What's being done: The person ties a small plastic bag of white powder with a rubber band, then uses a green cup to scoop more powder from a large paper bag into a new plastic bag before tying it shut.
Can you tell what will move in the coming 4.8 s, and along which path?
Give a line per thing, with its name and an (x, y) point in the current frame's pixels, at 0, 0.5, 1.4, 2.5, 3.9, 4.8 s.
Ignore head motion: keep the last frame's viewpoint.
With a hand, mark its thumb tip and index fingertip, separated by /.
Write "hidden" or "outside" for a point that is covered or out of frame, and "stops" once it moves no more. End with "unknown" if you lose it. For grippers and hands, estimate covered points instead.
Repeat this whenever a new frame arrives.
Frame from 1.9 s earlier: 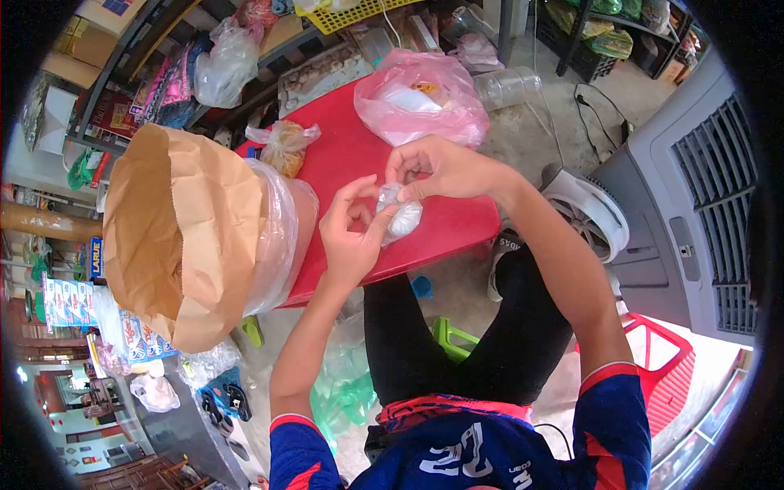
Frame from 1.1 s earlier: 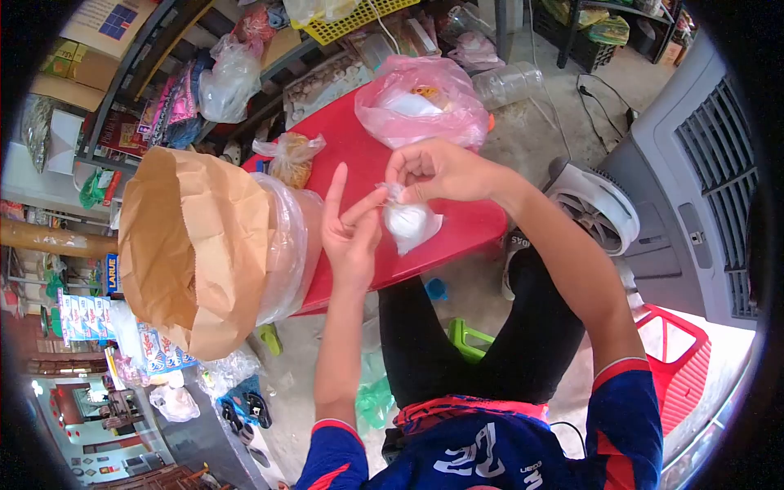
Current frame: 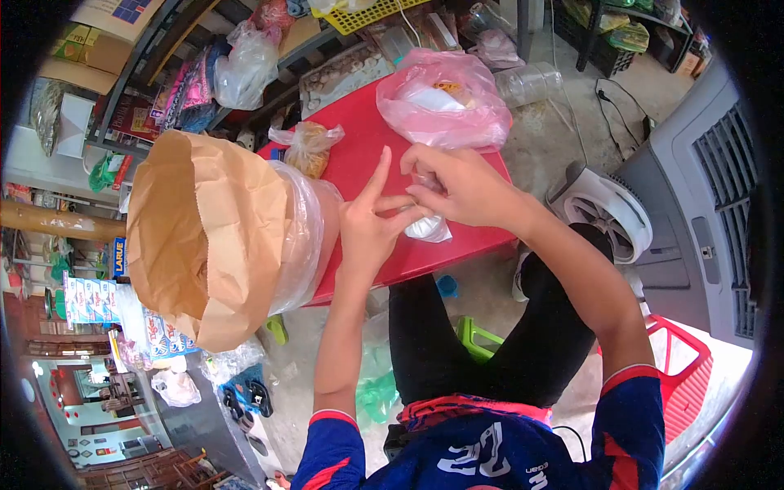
small plastic bag of white powder: (425, 222) (416, 239) (411, 231) (415, 236) (395, 227) (403, 226)
left hand: (423, 210)/(382, 149) (420, 232)/(393, 155) (402, 216)/(384, 192) (394, 232)/(394, 207) (363, 211)/(368, 209) (381, 222)/(394, 199)
right hand: (421, 189)/(419, 176) (432, 234)/(432, 222) (419, 231)/(443, 211) (409, 227)/(413, 234) (385, 216)/(375, 203) (399, 217)/(391, 203)

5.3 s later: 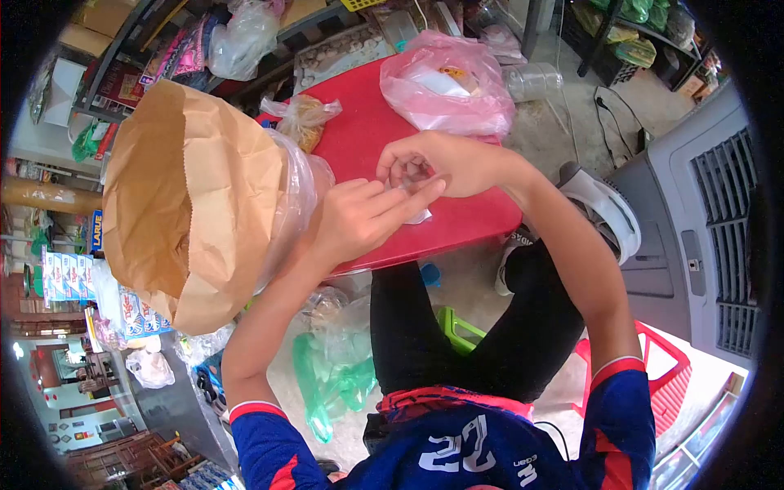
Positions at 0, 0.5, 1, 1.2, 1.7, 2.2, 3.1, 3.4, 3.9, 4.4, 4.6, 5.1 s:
small plastic bag of white powder: (414, 203) (417, 196) (421, 200) (422, 198) (418, 192) (424, 199) (427, 201) (430, 204) (418, 199) (421, 201) (421, 202) (425, 195)
left hand: (398, 210)/(436, 183) (390, 193)/(409, 161) (392, 205)/(426, 171) (388, 200)/(419, 167) (400, 181)/(402, 160) (403, 191)/(416, 176) (406, 196)/(434, 170) (409, 201)/(428, 178) (397, 202)/(401, 188) (395, 199)/(398, 193) (395, 202)/(397, 198) (367, 170)/(382, 195)
right hand: (415, 201)/(388, 184) (420, 188)/(403, 172) (421, 185)/(397, 163) (421, 177)/(404, 159) (415, 167)/(407, 155) (427, 183)/(408, 163) (426, 183)/(405, 165) (429, 192)/(414, 176) (421, 180)/(416, 174) (424, 181)/(419, 174) (424, 181)/(419, 174) (420, 172)/(414, 165)

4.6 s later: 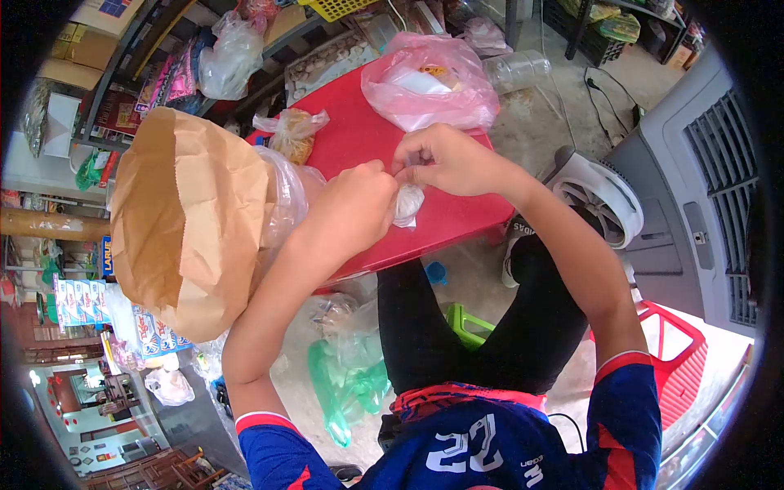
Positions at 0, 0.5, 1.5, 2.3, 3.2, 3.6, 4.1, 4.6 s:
small plastic bag of white powder: (407, 201) (408, 194) (405, 166) (401, 185) (401, 191) (401, 192) (398, 201) (397, 200)
thin rubber band: hidden hidden (386, 169) (382, 176) (377, 174) (376, 175) (361, 189) (364, 190)
left hand: (381, 204)/(383, 200) (348, 176)/(366, 198) (353, 186)/(391, 153) (370, 199)/(385, 176) (380, 183)/(379, 175) (379, 179)/(374, 165) (355, 179)/(358, 185) (362, 179)/(340, 159)
right hand: (406, 180)/(401, 175) (400, 172)/(394, 166) (400, 173)/(399, 156) (378, 157)/(374, 170) (381, 157)/(386, 176) (381, 158)/(379, 172) (379, 170)/(377, 183) (380, 167)/(380, 180)

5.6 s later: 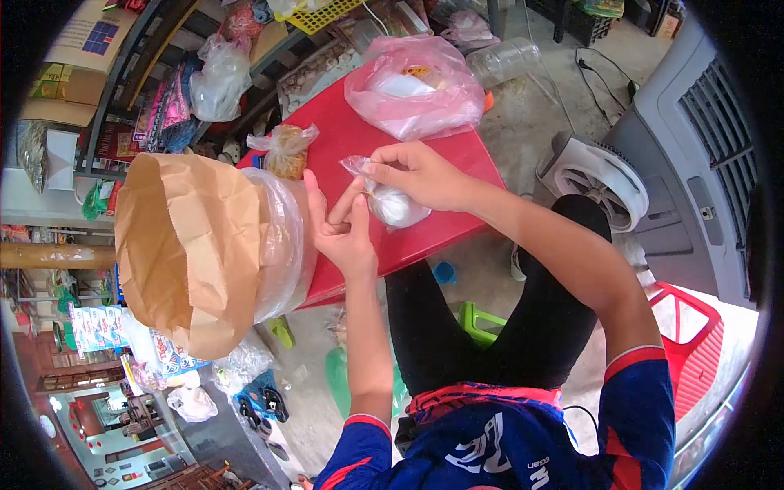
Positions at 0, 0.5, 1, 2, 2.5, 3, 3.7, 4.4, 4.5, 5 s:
small plastic bag of white powder: (392, 202) (388, 215) (384, 215) (379, 225) (378, 226) (375, 228) (377, 232) (373, 227) (374, 227) (381, 232)
left hand: (359, 196)/(308, 173) (361, 195)/(315, 179) (370, 198)/(321, 161) (370, 218)/(343, 148) (369, 208)/(349, 161) (359, 211)/(351, 166) (368, 216)/(365, 170) (356, 213)/(335, 172) (353, 210)/(333, 170) (341, 177)/(321, 153)
right hand: (367, 171)/(367, 186) (366, 182)/(366, 190) (377, 186)/(373, 185) (392, 197)/(377, 185) (386, 208)/(385, 198) (374, 213)/(367, 204) (379, 218)/(379, 207) (374, 213)/(368, 194) (374, 219)/(371, 198) (369, 222)/(369, 209)

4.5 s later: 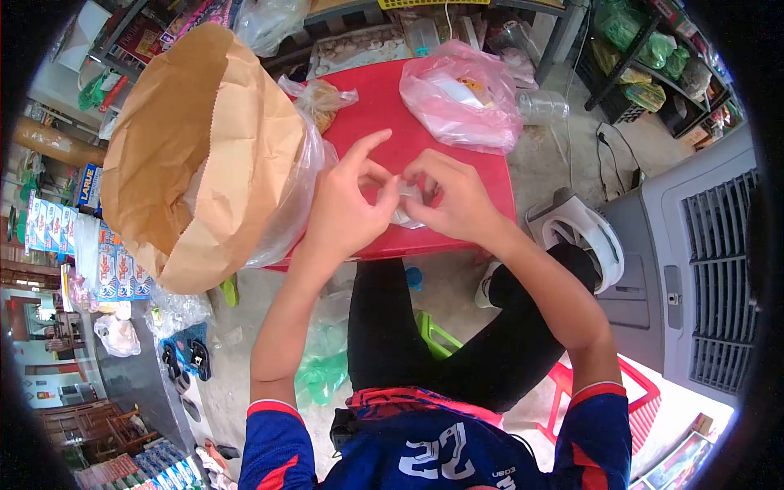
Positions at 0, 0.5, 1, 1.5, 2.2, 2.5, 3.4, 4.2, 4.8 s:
small plastic bag of white powder: (408, 206) (409, 213) (390, 210) (375, 307) (331, 343) (309, 379) (288, 375) hidden hidden
green plastic bag: (321, 369) (321, 369) (321, 369) (321, 369) (293, 370) (270, 378) (269, 369) (292, 358) (292, 358)
left hand: (396, 181)/(392, 136) (418, 144)/(399, 114) (442, 244)/(368, 175) (403, 342)/(340, 268) (300, 415)/(288, 417) (240, 394)/(250, 403) (229, 379)/(237, 385) (228, 351)/(207, 345) (332, 355)/(328, 346)
right hand: (407, 199)/(412, 178) (402, 199)/(406, 187) (400, 203)/(412, 199) (358, 302)/(358, 275) (314, 332)/(321, 329) (290, 378)/(300, 374) (268, 365)/(271, 359) (290, 346)/(295, 344) (311, 310)/(317, 298)

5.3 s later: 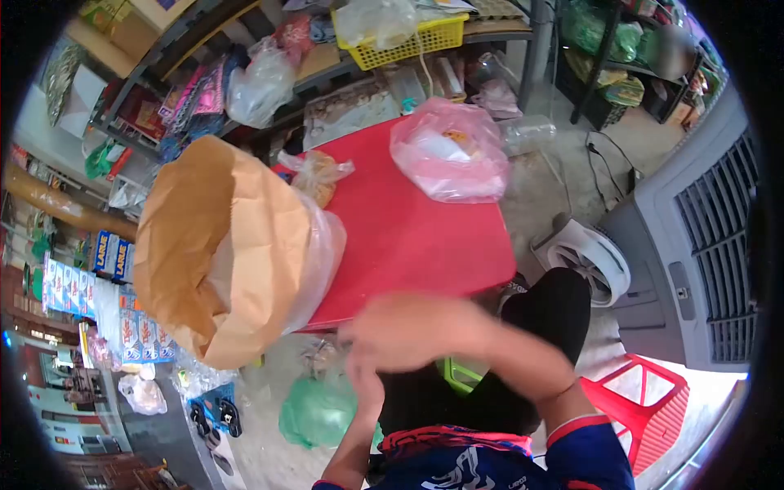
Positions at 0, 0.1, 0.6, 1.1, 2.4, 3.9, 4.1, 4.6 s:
empty clear plastic bag: hidden hidden hidden hidden (445, 145) (402, 282) (402, 299) (402, 316)
left hand: (363, 346)/(368, 328) (399, 340)/(402, 324) (441, 274)/(431, 253) (440, 274)/(428, 253) (440, 275)/(425, 255) (402, 315)/(396, 300) (391, 301)/(394, 296) (407, 311)/(399, 307)
right hand: (360, 362)/(357, 342) (392, 256)/(400, 248) (455, 158)/(468, 152) (459, 152)/(467, 152) (461, 132)/(464, 127) (414, 279)/(407, 277) (418, 296)/(412, 289) (415, 301)/(398, 289)

